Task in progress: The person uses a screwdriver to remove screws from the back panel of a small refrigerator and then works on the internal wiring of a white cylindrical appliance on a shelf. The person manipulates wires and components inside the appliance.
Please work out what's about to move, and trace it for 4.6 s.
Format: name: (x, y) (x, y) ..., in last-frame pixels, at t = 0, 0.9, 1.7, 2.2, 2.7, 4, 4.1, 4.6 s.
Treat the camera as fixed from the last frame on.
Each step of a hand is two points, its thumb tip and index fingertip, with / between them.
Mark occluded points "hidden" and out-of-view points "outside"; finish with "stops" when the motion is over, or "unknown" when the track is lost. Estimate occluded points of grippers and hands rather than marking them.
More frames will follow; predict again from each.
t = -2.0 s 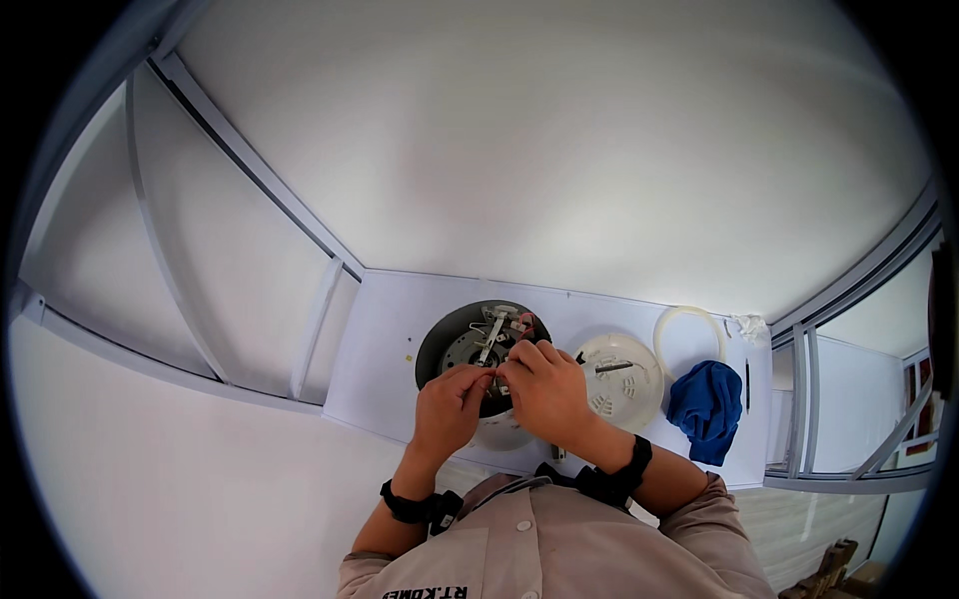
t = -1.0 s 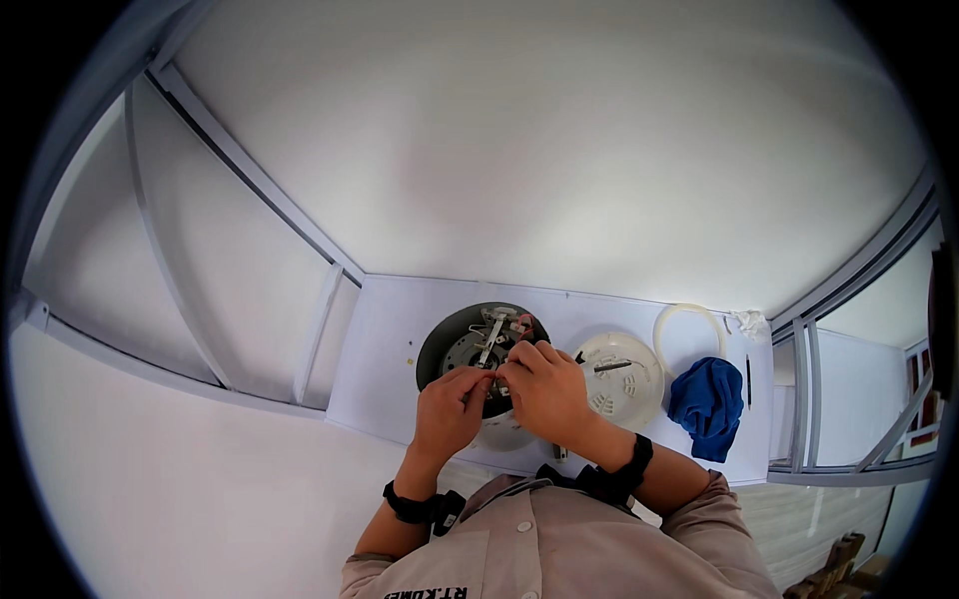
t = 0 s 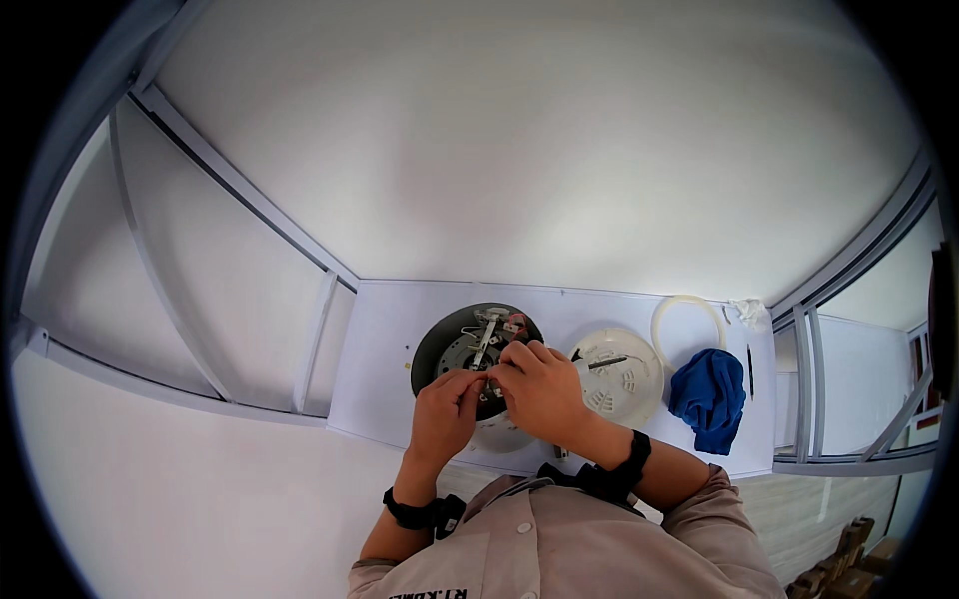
gray-handled screwdriver: (595, 365) (528, 375) (560, 333) (523, 325) (481, 336) (482, 349) (483, 349) (484, 334)
red wires with terminal: (489, 376) (501, 377) (518, 385) (518, 384) (509, 389) (519, 384) stops
left hand: (477, 382)/(482, 377) (481, 385)/(485, 379) (485, 397)/(489, 389) (486, 397)/(487, 389) (487, 396)/(486, 388) (497, 396)/(489, 390) stops
right hand: (508, 383)/(499, 379) (528, 391)/(512, 358) (570, 300)/(583, 277) (506, 304)/(521, 272) (479, 350)/(431, 282) (463, 369)/(411, 302) (466, 368)/(412, 305) (447, 351)/(416, 299)

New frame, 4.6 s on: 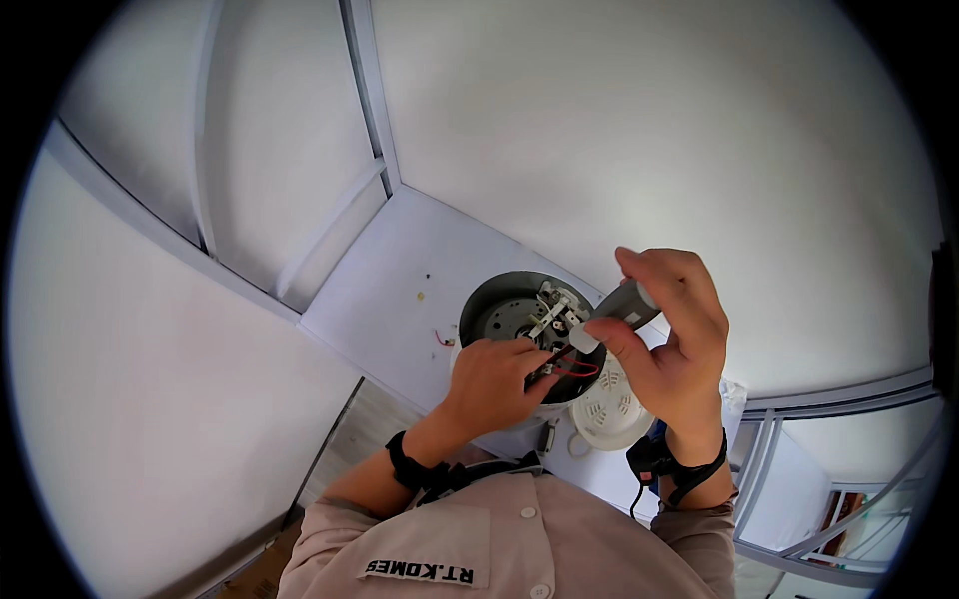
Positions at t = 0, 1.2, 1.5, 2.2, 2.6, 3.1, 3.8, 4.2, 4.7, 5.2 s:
gray-handled screwdriver: (607, 317) (589, 299) (582, 301) (596, 312) (592, 316) (601, 329) (586, 399) (576, 459) (554, 474) (553, 483)
red wires with terminal: (577, 371) (579, 369) (578, 380) (580, 375) (577, 377) (580, 384) (566, 415) (544, 422) (532, 431) (533, 440)
left hand: (550, 380)/(545, 363) (556, 377)/(547, 365) (557, 384)/(548, 372) (558, 382)/(552, 365) (557, 379)/(557, 359) (553, 385)/(548, 370) (541, 414)/(543, 396) (535, 427)/(534, 412) (527, 437)/(524, 427) (521, 439)/(519, 425)
right hand: (599, 323)/(624, 260) (606, 297)/(606, 212) (585, 302)/(589, 228) (614, 308)/(623, 232) (613, 308)/(632, 227) (598, 336)/(628, 266) (618, 417)/(621, 352) (569, 485)/(595, 447) (557, 500)/(573, 477) (530, 507)/(574, 478)

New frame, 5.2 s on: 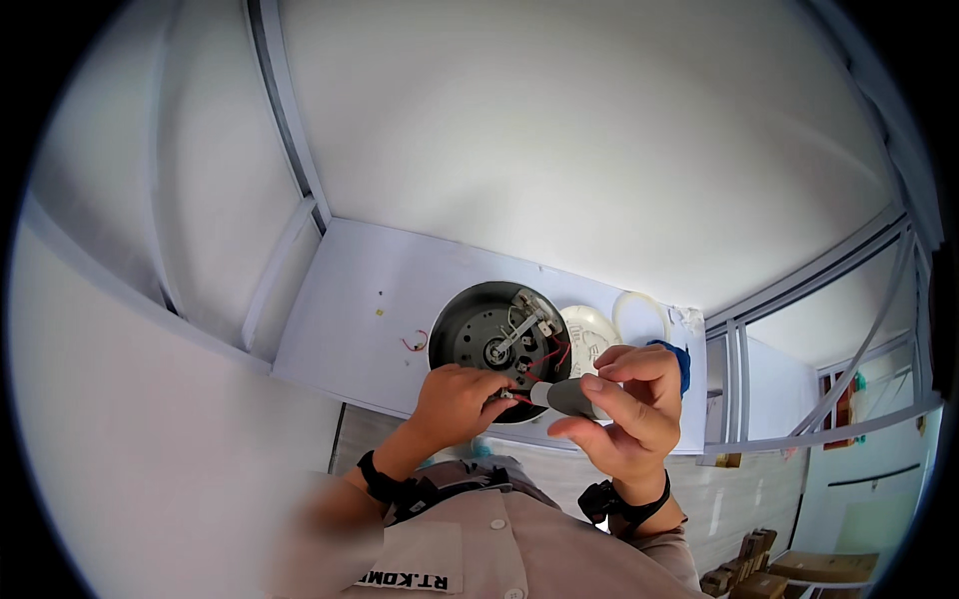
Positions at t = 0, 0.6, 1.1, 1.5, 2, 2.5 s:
gray-handled screwdriver: (562, 395) (560, 400) (585, 367) (597, 367) (609, 375) (606, 384)
right hand: (551, 429)/(578, 380) (549, 416)/(586, 371) (587, 370)/(637, 315) (603, 369)/(654, 320) (625, 375)/(672, 337) (642, 376)/(656, 363)

